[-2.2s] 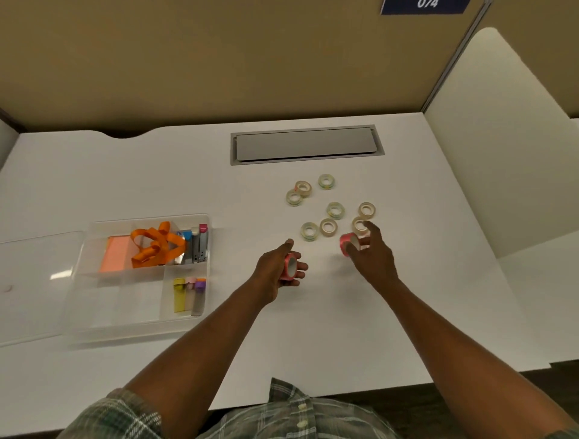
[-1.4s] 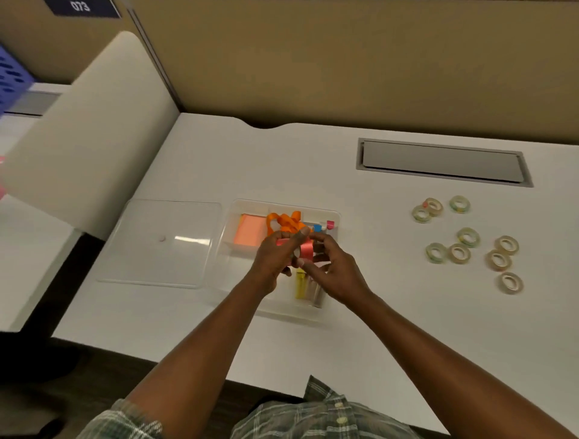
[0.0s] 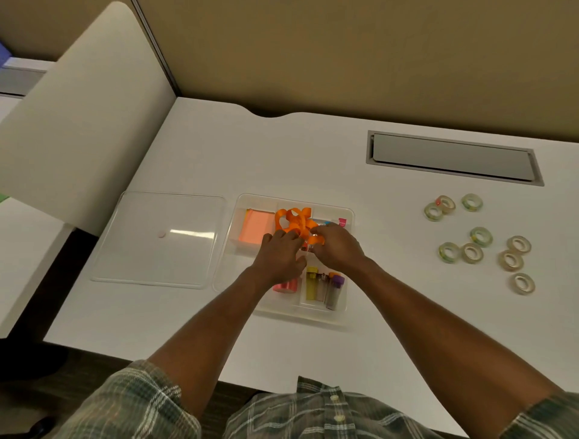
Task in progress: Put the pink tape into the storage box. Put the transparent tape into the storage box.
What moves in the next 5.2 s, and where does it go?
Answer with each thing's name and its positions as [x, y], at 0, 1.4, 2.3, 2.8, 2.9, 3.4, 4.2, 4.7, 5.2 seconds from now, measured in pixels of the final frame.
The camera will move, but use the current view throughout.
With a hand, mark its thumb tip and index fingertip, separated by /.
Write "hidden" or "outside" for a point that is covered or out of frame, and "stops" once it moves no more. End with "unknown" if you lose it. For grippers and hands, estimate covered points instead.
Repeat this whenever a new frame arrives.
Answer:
transparent tape roll: [449, 252] [449, 252] [449, 252] [449, 252] [452, 252] [422, 256] [369, 263] [240, 263] hidden
transparent tape roll: [522, 283] [522, 283] [522, 283] [518, 292] [518, 293] [514, 301] [394, 265] [264, 258] [253, 270]
left hand: [305, 257]/[304, 242] [297, 247]/[296, 238] [370, 245]/[364, 235] [470, 291]/[463, 268] [475, 297]/[468, 271] [452, 293]/[455, 275] [376, 254]/[382, 252] [232, 238]/[245, 253] [237, 233]/[242, 247]
right hand: [312, 242]/[311, 234] [301, 233]/[298, 230] [391, 251]/[389, 233] [504, 294]/[514, 273] [515, 301]/[527, 276] [514, 310]/[522, 300] [405, 259]/[387, 256] [264, 247]/[258, 252] [271, 241]/[266, 247]

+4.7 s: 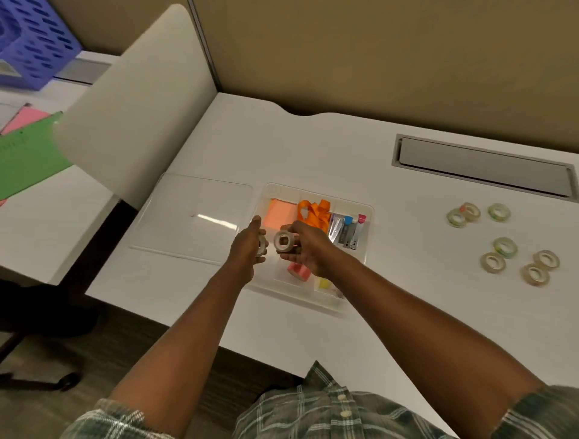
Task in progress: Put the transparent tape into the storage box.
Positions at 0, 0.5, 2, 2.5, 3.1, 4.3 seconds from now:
transparent tape roll: [285, 241] [274, 252] hidden hidden hidden hidden
transparent tape roll: [493, 262] [493, 262] [488, 269] [466, 260] [428, 260] hidden
transparent tape roll: [505, 246] [505, 246] [505, 246] [499, 250] [464, 254] [276, 251]
left hand: [257, 219]/[268, 235] [263, 215]/[265, 230] [496, 267]/[480, 278] [488, 258]/[483, 259] [440, 246]/[450, 258] [268, 240]/[262, 226]
right hand: [286, 231]/[280, 235] [293, 226]/[288, 232] [498, 278]/[500, 271] [513, 253]/[511, 238] [479, 249]/[473, 248] [285, 226]/[284, 228]

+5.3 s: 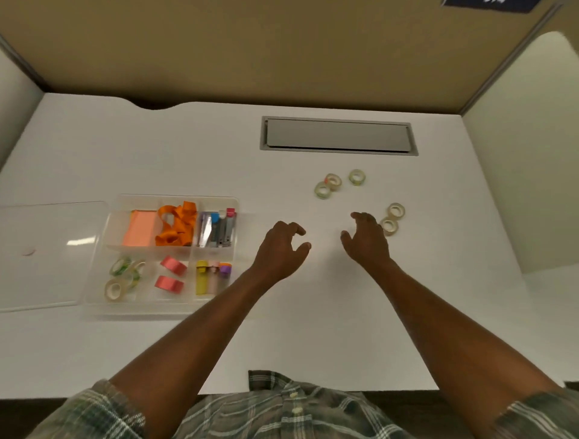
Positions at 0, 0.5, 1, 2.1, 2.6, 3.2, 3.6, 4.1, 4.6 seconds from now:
transparent tape roll: [323, 190] [323, 190] [320, 189] [298, 258] [215, 270] [125, 272] [108, 272] [106, 272] [107, 279]
transparent tape roll: [388, 226] [395, 227] [402, 228] [340, 250] [228, 252] [154, 272] [153, 270] [144, 266] [120, 261]
transparent tape roll: [395, 211] [395, 211] [395, 211] [346, 249] [272, 256] [166, 265] [156, 266] hidden hidden
left hand: [308, 244]/[303, 232] [355, 248]/[348, 238] [339, 217]/[328, 199] [305, 259]/[299, 252] [216, 232]/[229, 253] [110, 261]/[114, 271] [104, 268]/[97, 271] [100, 278]/[94, 263] [101, 285]/[85, 259]
right hand: [344, 233]/[353, 216] [386, 238]/[380, 229] [397, 229]/[406, 208] [334, 252]/[342, 244] [224, 247]/[225, 243] [159, 254]/[160, 255] [149, 262]/[143, 258] [144, 261]/[133, 253] [116, 257]/[118, 244]

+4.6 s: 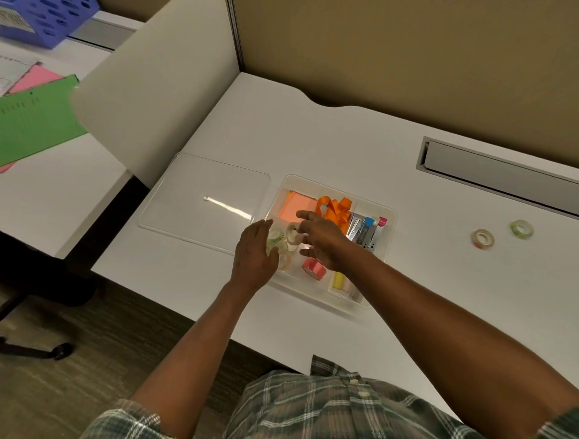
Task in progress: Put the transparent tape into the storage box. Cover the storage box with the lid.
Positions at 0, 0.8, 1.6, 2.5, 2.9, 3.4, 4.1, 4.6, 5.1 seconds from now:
transparent tape roll: [482, 239] [482, 239] [482, 239] [468, 246] [459, 258] [397, 239] [279, 236] [328, 250] [328, 250]
transparent tape roll: [521, 229] [521, 229] [521, 229] [505, 244] [498, 264] [435, 248] [310, 222] [348, 238] [348, 238]
clear compartment storage box: [326, 243] [326, 243] [326, 243] [326, 243] [326, 243] [326, 243] [326, 243] [326, 243] [358, 245]
left hand: [275, 249]/[269, 223] [340, 249]/[336, 223] [478, 258]/[478, 235] [473, 260]/[467, 246] [472, 261]/[460, 254] [397, 227]/[416, 238] [285, 246]/[282, 221] [268, 231]/[257, 214] [312, 232]/[300, 220]
right hand: [298, 231]/[295, 219] [388, 235]/[380, 230] [527, 265]/[520, 257] [517, 255]/[520, 248] [502, 262]/[503, 269] [450, 243]/[433, 238] [313, 217]/[307, 210] [327, 228]/[338, 205] [419, 260]/[428, 245]

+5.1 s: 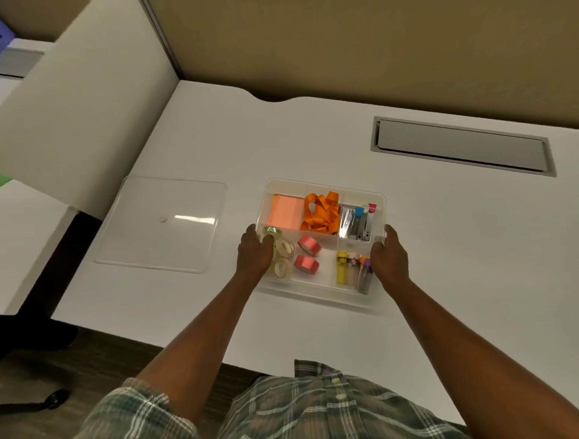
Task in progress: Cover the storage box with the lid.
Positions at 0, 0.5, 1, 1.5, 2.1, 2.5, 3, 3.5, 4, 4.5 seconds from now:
clear compartment storage box: [319, 240] [341, 238] stops
clear plastic lid: [163, 222] [163, 222] [165, 224] [294, 101] [367, 154] [347, 223] [347, 222] [351, 211] [355, 207] [341, 233]
left hand: [270, 236]/[258, 226] [241, 239]/[232, 231] [211, 246]/[209, 242] [271, 154]/[268, 149] [295, 171]/[291, 152] [288, 227]/[283, 212] [298, 221]/[283, 208] [305, 204]/[287, 198] [302, 191]/[292, 190] [287, 222]/[278, 210]
right hand: [380, 243]/[388, 226] [398, 250]/[404, 235] [396, 251]/[406, 238] [396, 250]/[414, 237] [456, 199]/[438, 202] [410, 248]/[421, 239] [392, 252]/[417, 244] [419, 246]/[421, 229] [421, 257]/[423, 241] [410, 275]/[411, 260]

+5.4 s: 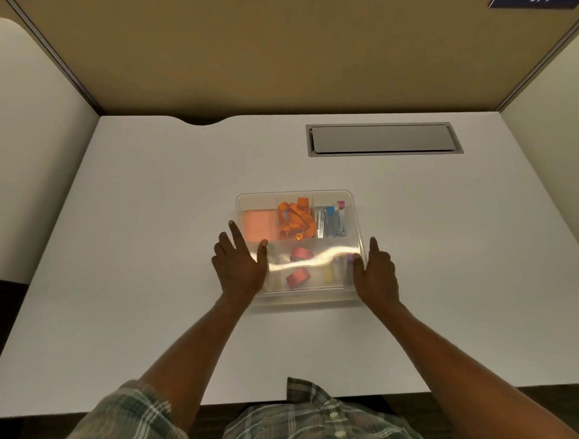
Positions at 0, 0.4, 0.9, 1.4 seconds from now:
left hand: [263, 246]/[234, 231] [281, 260]/[245, 236] [283, 215]/[253, 190] [307, 261]/[282, 230]
right hand: [354, 257]/[372, 241] [337, 266]/[364, 242] [324, 216]/[344, 192] [338, 235]/[358, 214]

